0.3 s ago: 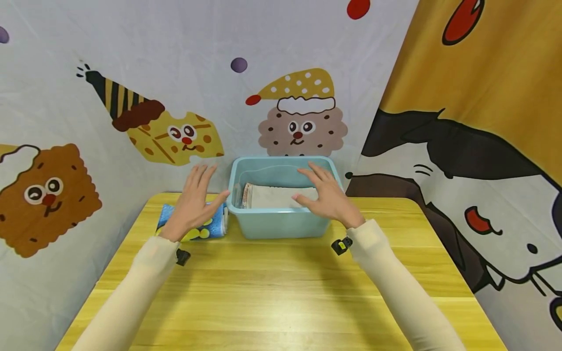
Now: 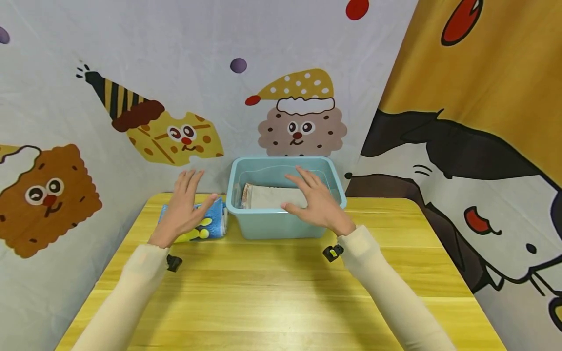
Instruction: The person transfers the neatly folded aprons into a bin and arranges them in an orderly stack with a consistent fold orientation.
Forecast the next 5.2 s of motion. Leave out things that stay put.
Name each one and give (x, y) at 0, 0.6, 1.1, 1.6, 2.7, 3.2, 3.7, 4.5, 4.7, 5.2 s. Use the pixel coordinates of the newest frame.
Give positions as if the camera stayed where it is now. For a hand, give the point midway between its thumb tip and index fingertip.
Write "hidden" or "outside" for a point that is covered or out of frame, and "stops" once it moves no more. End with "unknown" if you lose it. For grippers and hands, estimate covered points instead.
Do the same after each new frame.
folded blue and yellow apron: (197, 225) (197, 225) (197, 225) (197, 225) (193, 223) (194, 224) (196, 229) (200, 239) (200, 243) (203, 252)
left hand: (209, 184) (188, 192) (173, 200) (170, 213) (181, 229) (182, 232) (183, 237) (186, 249) (187, 252) (191, 263)
right hand: (285, 190) (258, 203) (229, 218) unknown

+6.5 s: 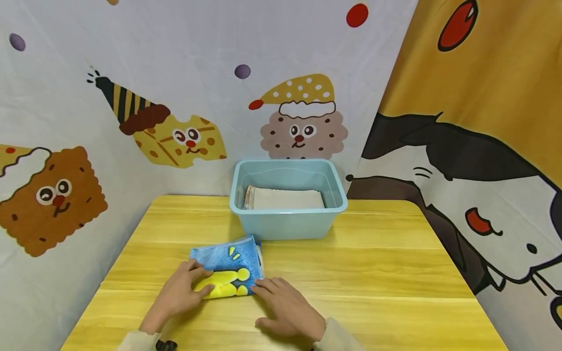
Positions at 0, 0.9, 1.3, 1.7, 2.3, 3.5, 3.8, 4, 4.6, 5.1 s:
folded blue and yellow apron: (226, 268) (257, 272) (270, 271) (280, 272) (285, 271) (285, 268) (285, 268) (285, 268) (283, 266) (281, 264)
left hand: (214, 282) (246, 284) (259, 283) (270, 284) (274, 282) (252, 261) (252, 262) (253, 263) (253, 262) (251, 258)
right hand: (254, 306) (284, 309) (295, 304) (306, 302) (312, 293) (318, 272) (318, 272) (318, 271) stops

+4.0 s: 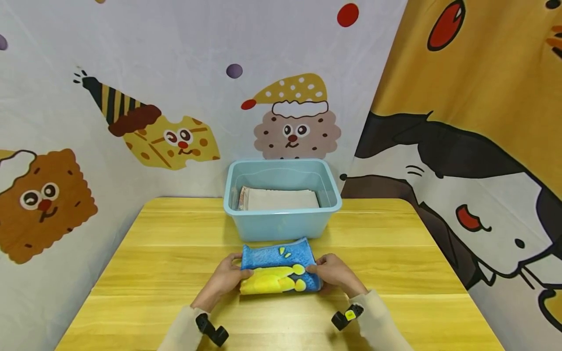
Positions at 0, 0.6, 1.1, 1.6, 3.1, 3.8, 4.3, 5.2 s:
folded blue and yellow apron: (280, 268) (278, 267) (276, 265) (277, 266) (284, 254) (284, 231) (283, 209) (282, 180)
left hand: (247, 265) (248, 264) (246, 259) (247, 262) (246, 242) (244, 217) (244, 198) (245, 168)
right hand: (313, 271) (313, 268) (312, 267) (311, 261) (322, 240) (323, 217) (323, 197) (318, 168)

